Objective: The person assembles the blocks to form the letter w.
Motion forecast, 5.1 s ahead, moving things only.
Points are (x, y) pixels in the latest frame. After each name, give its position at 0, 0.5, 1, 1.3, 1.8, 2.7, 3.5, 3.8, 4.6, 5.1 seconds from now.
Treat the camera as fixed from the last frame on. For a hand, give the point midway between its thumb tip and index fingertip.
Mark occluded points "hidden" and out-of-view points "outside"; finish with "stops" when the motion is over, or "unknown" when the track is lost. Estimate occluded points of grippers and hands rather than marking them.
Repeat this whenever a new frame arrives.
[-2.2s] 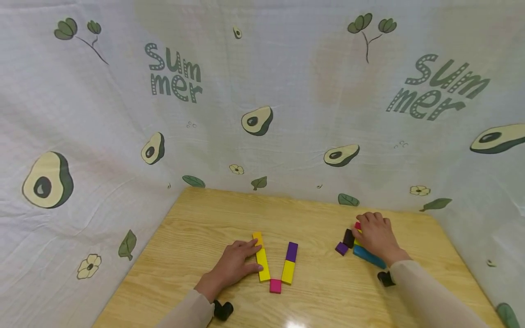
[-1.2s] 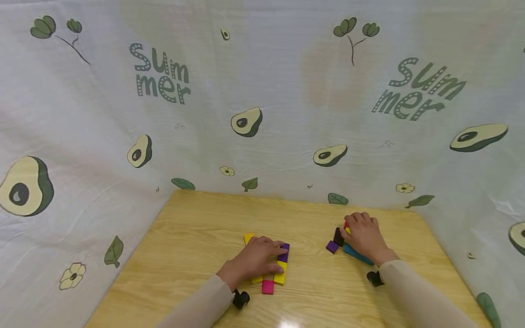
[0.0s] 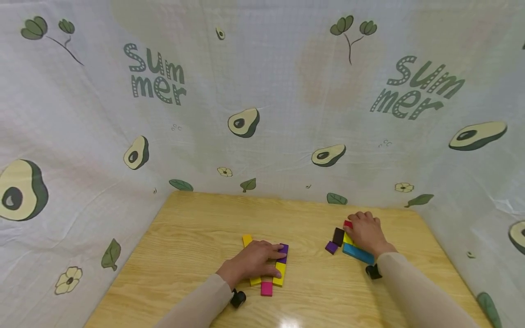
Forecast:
pink square block: (348, 224) (348, 225) (347, 225) (347, 221) (334, 223) (302, 242) (293, 242) stops
right hand: (351, 225) (354, 226) (356, 229) (353, 226) (341, 229) (307, 247) (297, 246) (296, 246) (298, 243) (318, 243)

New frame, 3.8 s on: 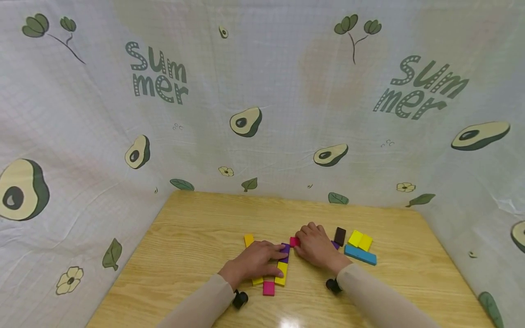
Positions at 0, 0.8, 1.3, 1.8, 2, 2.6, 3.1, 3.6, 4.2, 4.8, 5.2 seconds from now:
dark brown rectangular block: (340, 236) (340, 236) (340, 236) (340, 236) (340, 236) (340, 236) (340, 236) (340, 234) (315, 250) (306, 257) (306, 257)
right hand: (298, 246) (300, 243) (320, 243) (335, 249) (338, 251) (343, 247) (347, 239) (346, 239) (321, 253) (310, 261) (310, 260)

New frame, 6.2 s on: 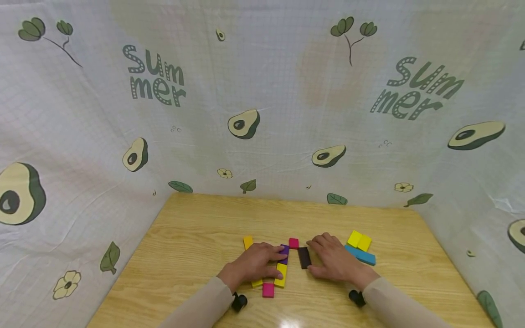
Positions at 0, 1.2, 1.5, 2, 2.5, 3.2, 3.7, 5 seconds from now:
long yellow block: (354, 239) (354, 239) (356, 237) (357, 237) (357, 235) (341, 246) (324, 275) (313, 281)
right hand: (310, 258) (359, 238) (362, 240) (361, 241) (362, 239) (344, 250) (325, 279) (316, 287)

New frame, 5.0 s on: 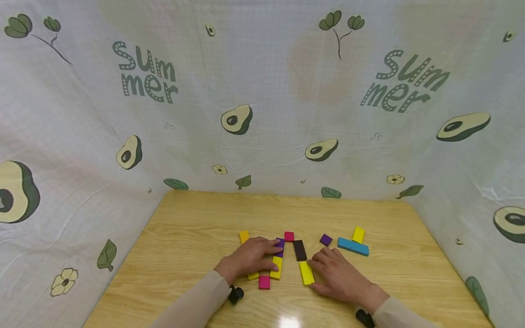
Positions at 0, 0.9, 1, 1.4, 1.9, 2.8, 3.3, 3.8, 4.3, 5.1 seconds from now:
right hand: (310, 279) (309, 276) (309, 276) (309, 277) (309, 277) (309, 277) (318, 266) (325, 263) (328, 252) (334, 246)

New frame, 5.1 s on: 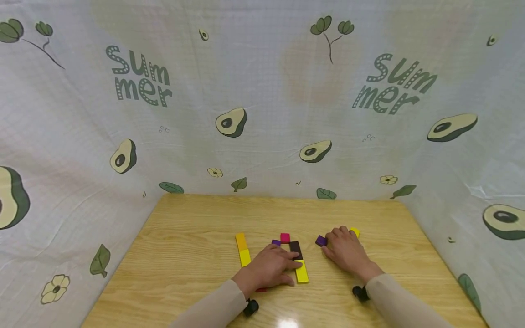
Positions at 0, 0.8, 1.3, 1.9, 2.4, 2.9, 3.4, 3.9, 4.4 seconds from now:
purple square block: (321, 241) (316, 267) (315, 283) (314, 287) stops
right hand: (329, 246) (324, 272) (321, 288) (321, 293) (320, 293) (320, 294) (325, 277) (357, 251) (363, 256)

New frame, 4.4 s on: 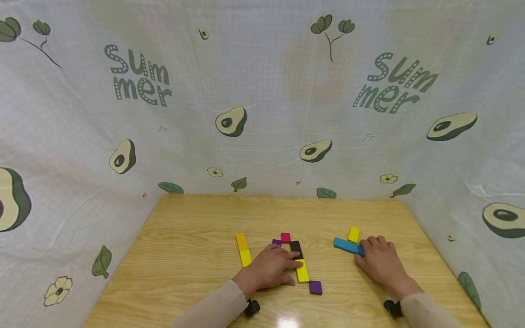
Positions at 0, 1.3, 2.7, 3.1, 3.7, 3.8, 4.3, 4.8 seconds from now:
long blue block: (349, 247) (329, 252) (327, 267) stops
right hand: (364, 255) (336, 256) (332, 272) (331, 273) (331, 273) (331, 273) (333, 266) (349, 247)

